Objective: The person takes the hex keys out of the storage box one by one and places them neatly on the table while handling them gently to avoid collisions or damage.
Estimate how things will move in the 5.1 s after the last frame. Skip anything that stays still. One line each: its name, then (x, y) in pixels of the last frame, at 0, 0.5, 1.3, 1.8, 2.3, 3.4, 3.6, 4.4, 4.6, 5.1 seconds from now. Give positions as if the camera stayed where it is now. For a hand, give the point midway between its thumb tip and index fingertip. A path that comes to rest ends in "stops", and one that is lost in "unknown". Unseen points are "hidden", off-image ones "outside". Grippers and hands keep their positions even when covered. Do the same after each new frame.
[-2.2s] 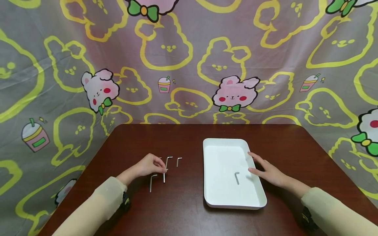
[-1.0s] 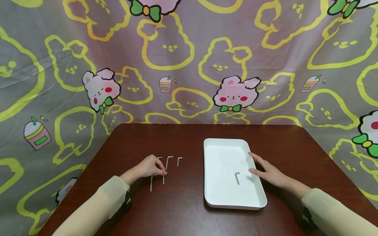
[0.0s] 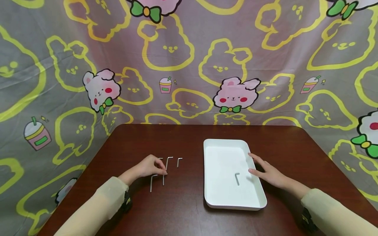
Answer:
left hand: (165, 174) (166, 168) (190, 157) (199, 156) (208, 155) (233, 156) (235, 158) (237, 173) stops

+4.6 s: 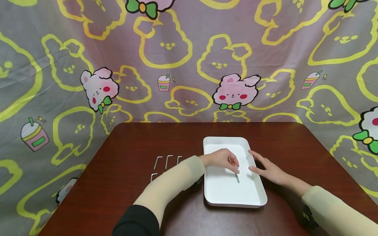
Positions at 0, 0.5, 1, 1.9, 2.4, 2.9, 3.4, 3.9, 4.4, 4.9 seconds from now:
short silver hex key: (237, 177) (237, 177) (237, 177) (235, 178) (236, 177) (238, 176) (236, 172) (233, 171) (228, 168) (217, 163)
left hand: (238, 171) (238, 172) (238, 172) (237, 172) (237, 171) (239, 170) (236, 167) (234, 166) (229, 163) (219, 158)

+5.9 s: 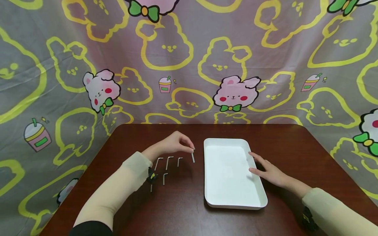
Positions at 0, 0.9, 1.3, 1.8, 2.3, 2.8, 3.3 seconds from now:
short silver hex key: (193, 157) (182, 169) (177, 176) stops
left hand: (193, 151) (182, 164) (178, 171) stops

